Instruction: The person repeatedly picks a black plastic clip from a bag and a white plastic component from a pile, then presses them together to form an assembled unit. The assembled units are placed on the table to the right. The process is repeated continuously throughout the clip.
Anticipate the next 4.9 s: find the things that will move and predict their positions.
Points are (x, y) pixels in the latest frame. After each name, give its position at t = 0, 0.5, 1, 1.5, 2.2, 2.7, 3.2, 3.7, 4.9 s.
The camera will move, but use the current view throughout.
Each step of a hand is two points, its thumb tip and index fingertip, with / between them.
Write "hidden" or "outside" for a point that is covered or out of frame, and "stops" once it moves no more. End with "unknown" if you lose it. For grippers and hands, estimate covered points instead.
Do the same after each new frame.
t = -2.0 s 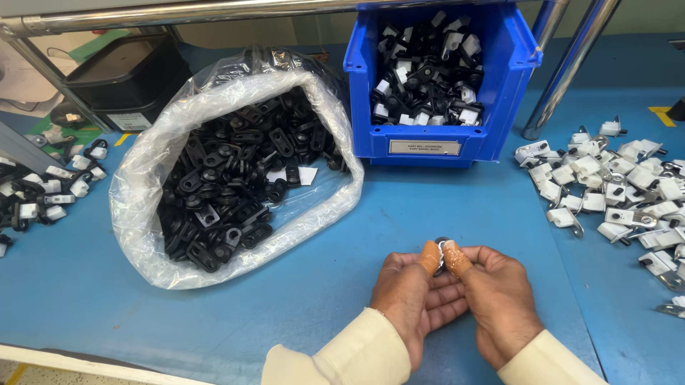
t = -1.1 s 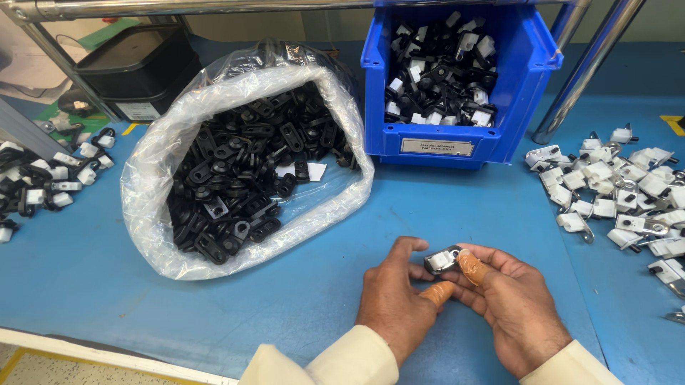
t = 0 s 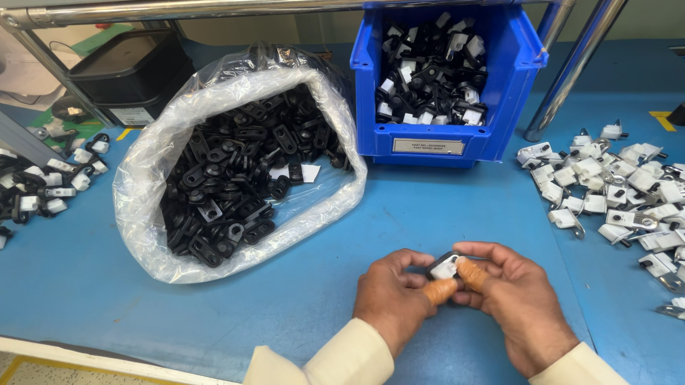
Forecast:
assembled black and white clip: (445, 268) (444, 271) (462, 165) (485, 31) stops
white plastic component with metal tab: (676, 308) (676, 308) (676, 308) (676, 308) outside (587, 324) (585, 291) (465, 274) (311, 255)
black plastic clip: (295, 172) (295, 172) (295, 172) (295, 172) (295, 172) (295, 172) (298, 174) (331, 159) (441, 288)
left hand: (452, 286)/(433, 265) (437, 289)/(428, 274) (405, 304)/(402, 295) (408, 301)/(406, 295) (410, 303)/(409, 298) (317, 226)/(316, 215) (296, 193)/(305, 167) (321, 163)/(329, 147) (437, 283)/(428, 274)
right hand: (461, 258)/(455, 252) (461, 260)/(451, 263) (473, 158)/(473, 143) (671, 297)/(676, 293) (647, 321)/(683, 301) (522, 297)/(524, 267) (515, 297)/(529, 270) (497, 302)/(513, 274) (453, 292)/(467, 269)

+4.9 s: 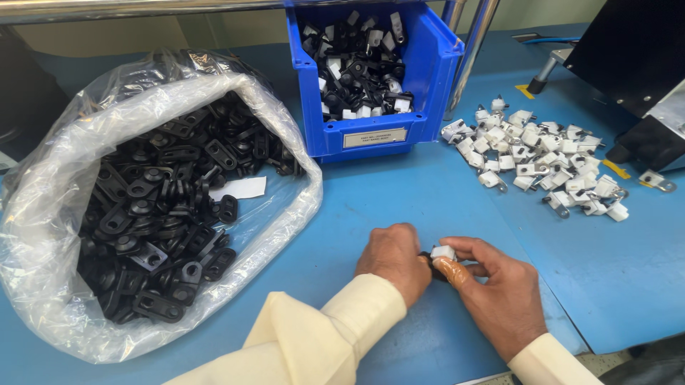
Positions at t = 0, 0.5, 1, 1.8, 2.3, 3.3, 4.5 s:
black plastic clip: (430, 264) (450, 268) (444, 260) hidden hidden (455, 264) (433, 251)
left hand: (426, 261)/(414, 256) (437, 263)/(421, 269) (440, 265)/(420, 266) (431, 261)/(427, 275) (437, 261)/(429, 260) (444, 253)/(444, 272) (447, 264)/(427, 264)
right hand: (443, 265)/(446, 241) (450, 263)/(451, 236) (450, 265)/(451, 237) (442, 258)/(442, 235) (448, 261)/(441, 239) (441, 246)/(432, 239) (440, 240)/(439, 245)

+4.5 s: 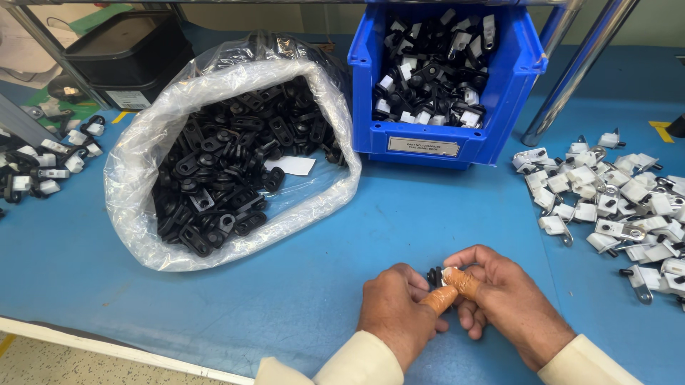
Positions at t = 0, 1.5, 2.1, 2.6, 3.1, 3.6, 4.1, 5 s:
white plastic component with metal tab: (448, 276) (441, 269) (440, 275) (449, 286) (440, 281) (447, 275) (434, 266) (400, 256)
black plastic clip: (436, 278) (432, 268) (438, 271) (445, 285) (437, 281) (442, 272) (432, 265) (399, 253)
left hand: (444, 296)/(425, 289) (442, 299)/(432, 281) (446, 293)/(427, 264) (458, 308)/(449, 269) (448, 298)/(440, 266) (450, 292)/(447, 260) (433, 282)/(432, 253) (403, 265)/(398, 244)
right hand: (449, 269)/(449, 275) (436, 275)/(441, 262) (469, 261)/(461, 283) (465, 276)/(461, 295) (468, 296)/(466, 283) (466, 283)/(456, 292) (458, 273)/(449, 282) (425, 260)/(418, 270)

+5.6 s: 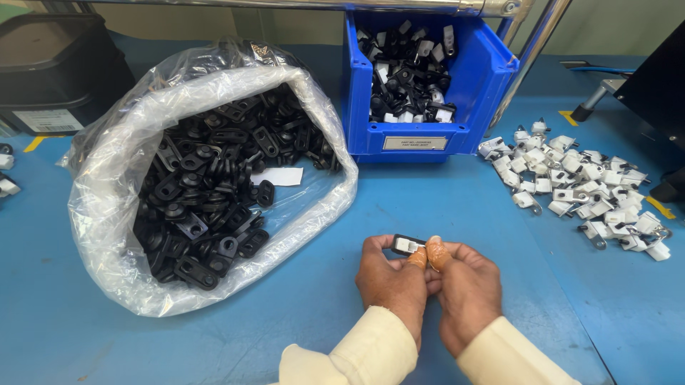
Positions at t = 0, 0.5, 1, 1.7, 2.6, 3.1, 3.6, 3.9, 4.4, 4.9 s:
white plastic component with metal tab: (408, 246) (430, 253) (434, 250) (441, 244) (437, 259) (436, 267) (425, 49) stops
black plastic clip: (406, 245) (421, 244) (436, 243) (440, 236) (438, 258) (435, 261) hidden hidden hidden hidden
white plastic component with metal tab: (523, 200) (523, 200) (523, 200) (523, 200) (523, 200) (523, 200) (523, 200) (523, 200) (530, 223) (499, 226)
left hand: (418, 255)/(398, 238) (428, 257)/(416, 253) (432, 248)/(437, 256) (443, 243)/(447, 257) (447, 272)/(432, 249) (434, 265)/(428, 256) (402, 282)/(402, 282) (368, 270)/(369, 267) (276, 188)/(273, 176) (274, 195)/(273, 180)
right hand: (437, 239)/(428, 250) (439, 246)/(432, 253) (460, 234)/(445, 248) (461, 236)/(449, 250) (461, 251)/(450, 253) (450, 253)/(441, 258) (475, 136)/(468, 131) (524, 215)/(538, 199) (528, 232)/(540, 216) (516, 238)/(521, 224)

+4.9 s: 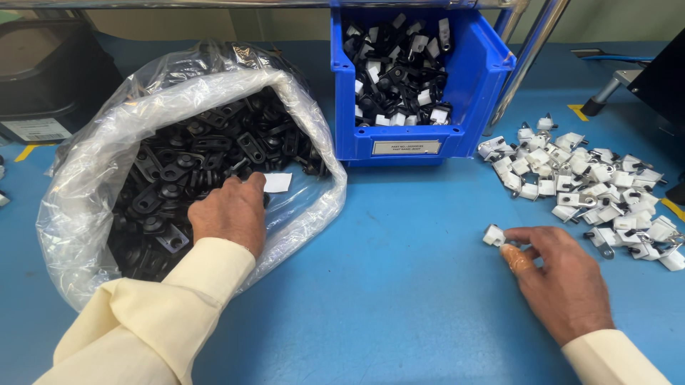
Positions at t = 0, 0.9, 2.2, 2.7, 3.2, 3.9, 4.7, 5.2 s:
white plastic component with metal tab: (495, 236) (475, 253) (449, 270) (446, 271) (440, 271) (439, 265) stops
black plastic clip: (263, 199) (372, 273) (436, 291) (437, 287) (434, 287) (437, 288) (435, 285) (430, 281)
left hand: (254, 207)/(255, 191) (365, 256)/(371, 244) (421, 290)/(403, 295) (425, 282)/(410, 289) (424, 284)/(411, 286) (418, 280)/(408, 284) (426, 271)/(421, 287) (422, 280)/(411, 271)
right hand: (512, 250)/(518, 235) (471, 260)/(473, 236) (444, 279)/(449, 257) (445, 281)/(447, 258) (437, 280)/(440, 256) (429, 276)/(429, 250) (435, 269)/(426, 253) (435, 265)/(430, 252)

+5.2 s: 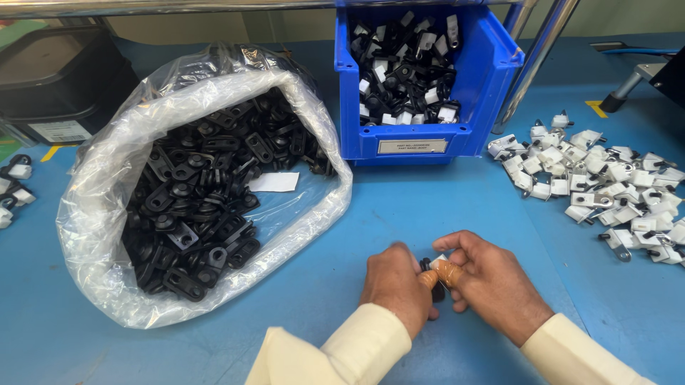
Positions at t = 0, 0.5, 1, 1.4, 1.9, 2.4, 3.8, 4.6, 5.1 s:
white plastic component with metal tab: (439, 262) (440, 266) (440, 263) (442, 263) (432, 267) (431, 272) (424, 268) (429, 272) (449, 277)
black plastic clip: (433, 281) (433, 281) (431, 267) (437, 280) (425, 271) (428, 269) (425, 268) (427, 270) (441, 277)
left hand: (425, 280)/(415, 271) (433, 282)/(434, 270) (442, 277)/(433, 286) (440, 274)/(437, 292) (438, 284)/(429, 289) (438, 290)/(427, 263) (435, 280)/(422, 259) (439, 279)/(427, 263) (441, 277)/(438, 274)
right hand: (440, 265)/(435, 252) (437, 257)/(437, 269) (443, 258)/(440, 266) (442, 257)/(439, 266) (449, 248)/(439, 264) (446, 269)/(445, 282) (465, 264)/(446, 283) (451, 268)/(446, 285) (478, 253)/(459, 269)

